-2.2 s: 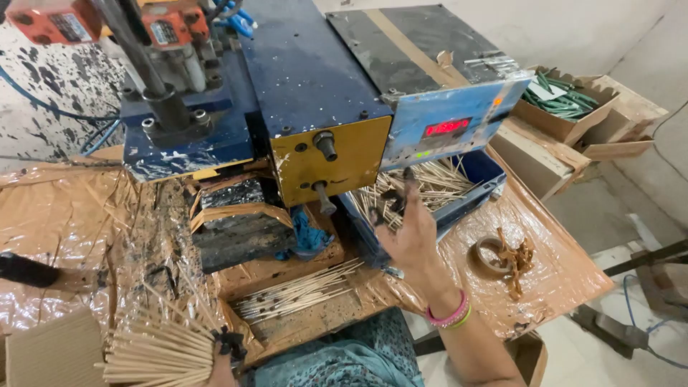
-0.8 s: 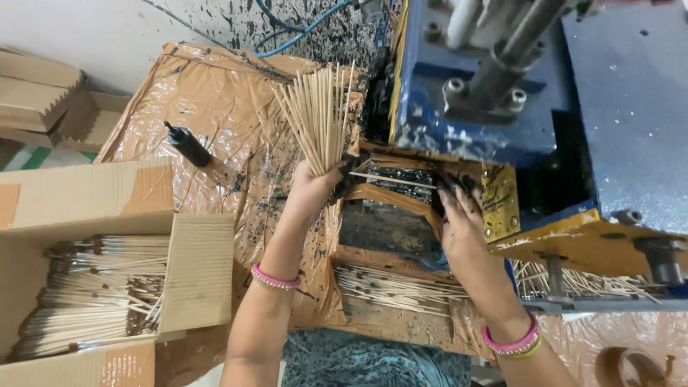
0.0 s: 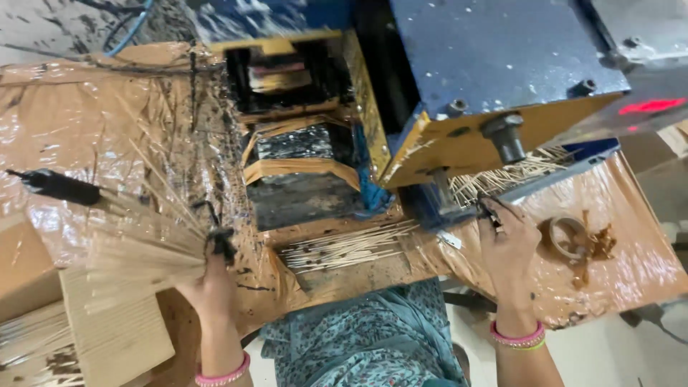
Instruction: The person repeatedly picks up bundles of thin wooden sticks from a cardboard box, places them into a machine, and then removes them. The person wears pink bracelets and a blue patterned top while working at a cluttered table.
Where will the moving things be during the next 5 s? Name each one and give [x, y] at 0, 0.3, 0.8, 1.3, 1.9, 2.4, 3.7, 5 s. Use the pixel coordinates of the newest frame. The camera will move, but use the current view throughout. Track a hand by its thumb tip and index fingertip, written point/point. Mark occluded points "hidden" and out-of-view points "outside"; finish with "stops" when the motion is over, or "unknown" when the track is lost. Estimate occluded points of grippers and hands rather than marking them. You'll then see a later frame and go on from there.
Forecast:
bundle of thin wooden sticks: [145, 249] [293, 247] [187, 111] [169, 133] [303, 226] [190, 103] [146, 113] [241, 197]
thin wooden stick: hidden [360, 238] [289, 143] [295, 154] hidden hidden hidden hidden
thin wooden stick: hidden hidden hidden hidden [352, 226] [293, 138] hidden hidden
left hand: [219, 245]/[201, 228] [283, 269]/[288, 258] [229, 156]/[233, 146] [223, 174]/[229, 169] [287, 254]/[288, 236] [237, 149]/[240, 137] [213, 149]/[218, 152] [263, 231]/[256, 204]
right hand: [480, 216]/[480, 200] [401, 229]/[401, 202] [347, 154]/[332, 139] [375, 162]/[365, 153] [395, 219]/[392, 206] [358, 154]/[339, 133] [333, 159]/[315, 149] [383, 202]/[377, 189]

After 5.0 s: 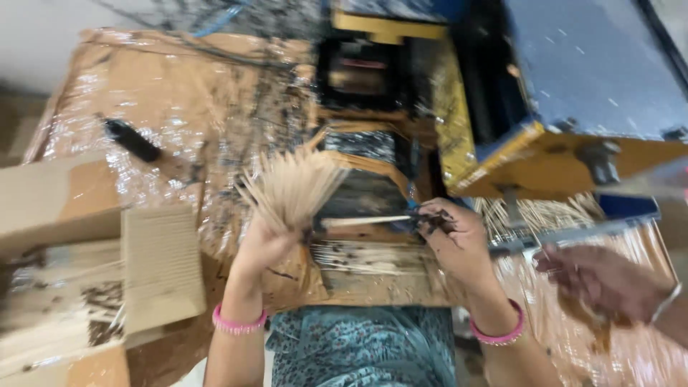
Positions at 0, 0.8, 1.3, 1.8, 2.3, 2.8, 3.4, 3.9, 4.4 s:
bundle of thin wooden sticks: [290, 191] [262, 98] [269, 216] [248, 86] [265, 97] [244, 219] [264, 87] [258, 118] [286, 238]
thin wooden stick: [368, 220] [350, 143] hidden hidden hidden hidden hidden hidden hidden
thin wooden stick: hidden hidden hidden [331, 138] [348, 144] hidden hidden hidden hidden
left hand: [302, 228]/[303, 201] [294, 143]/[296, 133] [298, 243]/[306, 228] [281, 139]/[283, 140] [295, 140]/[297, 135] [288, 241]/[289, 240] [291, 135]/[296, 131] [289, 160]/[291, 156] [294, 264]/[301, 251]
right hand: [422, 225]/[419, 212] [408, 165]/[402, 158] [462, 251]/[464, 233] [395, 158]/[381, 145] [406, 166]/[403, 159] [462, 250]/[473, 224] [400, 157]/[386, 143] [412, 167]/[405, 155] [440, 256]/[446, 240]

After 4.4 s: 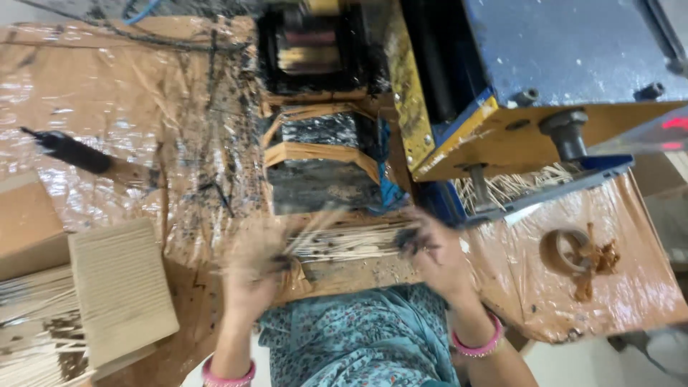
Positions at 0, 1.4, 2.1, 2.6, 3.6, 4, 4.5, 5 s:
bundle of thin wooden sticks: [258, 245] [197, 231] [211, 78] [195, 92] [212, 78] [208, 80] [188, 207] [207, 85]
thin wooden stick: hidden hidden hidden hidden [306, 130] [288, 127] hidden hidden
left hand: [270, 271]/[275, 257] [249, 238]/[253, 240] [249, 128]/[253, 122] [241, 144]/[243, 134] [250, 129]/[255, 126] [252, 124]/[254, 124] [240, 222]/[248, 218] [243, 134]/[245, 132]
right hand: [419, 246]/[423, 230] [467, 224]/[472, 213] [375, 151]/[358, 130] [380, 148]/[372, 139] [369, 145]/[351, 130] [376, 143]/[374, 136] [463, 218]/[470, 197] [366, 142]/[346, 130]

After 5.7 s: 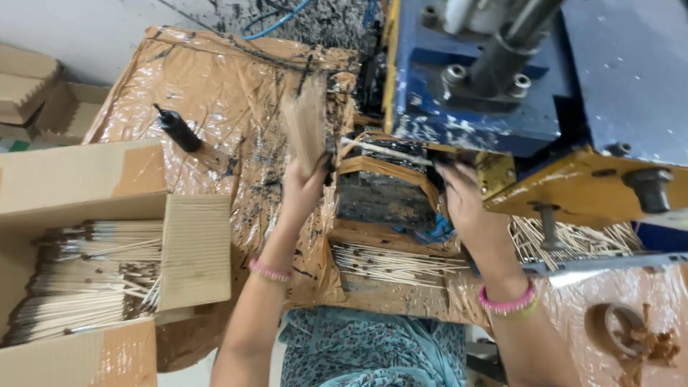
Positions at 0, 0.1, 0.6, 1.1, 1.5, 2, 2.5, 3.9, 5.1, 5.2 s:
bundle of thin wooden sticks: [305, 127] [299, 182] [354, 218] [307, 86] [302, 98] [343, 213] [312, 89] [297, 100] [388, 234] [395, 236]
thin wooden stick: [387, 152] [449, 181] hidden hidden hidden hidden hidden hidden hidden hidden
thin wooden stick: hidden hidden [401, 231] [382, 142] [381, 147] hidden hidden hidden hidden hidden
left hand: [325, 167]/[331, 163] [303, 210]/[305, 195] [332, 238]/[339, 231] [331, 133]/[333, 137] [328, 141]/[329, 143] [335, 241]/[346, 230] [331, 135]/[334, 137] [322, 141]/[322, 144] [357, 248]/[367, 240] [365, 248]/[364, 246]
right hand: [452, 184]/[446, 173] [492, 221]/[491, 212] [436, 236]/[438, 222] [440, 177]/[430, 150] [439, 172]/[438, 161] [471, 256]/[482, 231] [435, 170]/[422, 152] [430, 180]/[420, 165] [471, 255]/[471, 230] [451, 245]/[450, 227]

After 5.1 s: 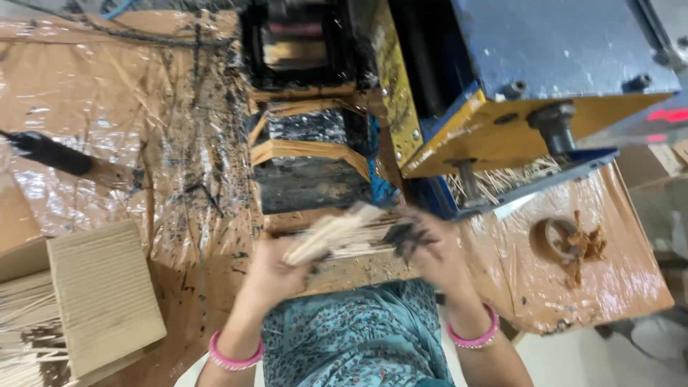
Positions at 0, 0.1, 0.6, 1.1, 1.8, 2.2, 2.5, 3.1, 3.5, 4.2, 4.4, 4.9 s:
bundle of thin wooden sticks: [328, 234] [337, 233] [200, 82] [194, 119] [233, 172] [195, 71] [185, 76] [300, 222] [190, 107] [203, 112] [206, 215] [277, 193]
thin wooden stick: hidden hidden hidden hidden [310, 197] [287, 124] [280, 123] hidden hidden hidden hidden hidden
thin wooden stick: hidden hidden hidden hidden hidden hidden hidden hidden [281, 152] [291, 125] hidden hidden
left hand: [299, 256]/[306, 247] [308, 253]/[306, 251] [236, 125]/[240, 127] [236, 156]/[244, 154] [249, 201]/[256, 187] [235, 116]/[238, 119] [228, 116]/[233, 118] [288, 249]/[288, 244] [218, 167]/[226, 161] [239, 146]/[249, 150] [228, 228]/[216, 203] [270, 230]/[274, 221]
right hand: [416, 237]/[411, 211] [393, 232]/[388, 213] [355, 148]/[338, 131] [380, 154]/[369, 142] [375, 197]/[367, 184] [349, 146]/[333, 125] [349, 136]/[340, 121] [431, 236]/[426, 208] [357, 160]/[343, 147] [365, 141]/[353, 125] [454, 185]/[458, 175] [378, 198]/[374, 186]

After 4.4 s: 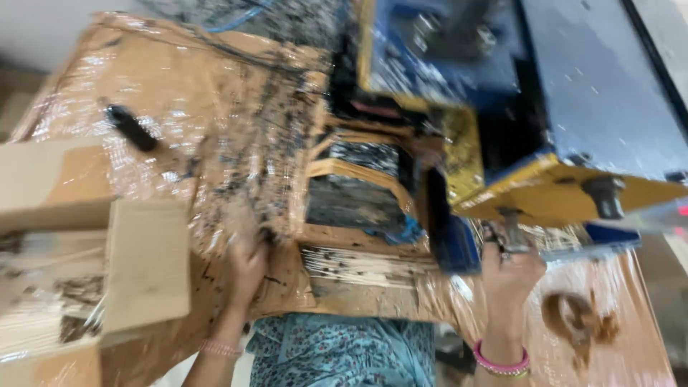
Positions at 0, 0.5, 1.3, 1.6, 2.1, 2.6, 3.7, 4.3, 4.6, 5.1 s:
bundle of thin wooden sticks: [243, 220] [318, 214] [271, 94] [215, 202] [322, 200] [278, 83] [289, 184] [276, 91] [227, 177] [349, 216]
thin wooden stick: hidden [369, 234] [351, 151] hidden hidden hidden hidden hidden hidden hidden
thin wooden stick: hidden hidden hidden hidden [370, 231] [332, 142] hidden hidden hidden hidden
thin wooden stick: hidden hidden hidden hidden hidden hidden [362, 213] [346, 150] [417, 179] hidden
left hand: [260, 237]/[255, 212] [305, 247]/[310, 240] [303, 138]/[304, 144] [254, 225]/[259, 223] [306, 236]/[316, 229] [303, 134]/[305, 138] [297, 212]/[298, 216] [299, 141]/[302, 141] [251, 212]/[256, 216] [319, 249]/[328, 242]
right hand: [486, 240]/[490, 230] [413, 237]/[411, 226] [404, 176]/[398, 164] [492, 250]/[493, 238] [421, 236]/[419, 223] [405, 178]/[395, 157] [419, 221]/[420, 207] [405, 179]/[397, 163] [463, 224]/[464, 214] [424, 242]/[424, 230]

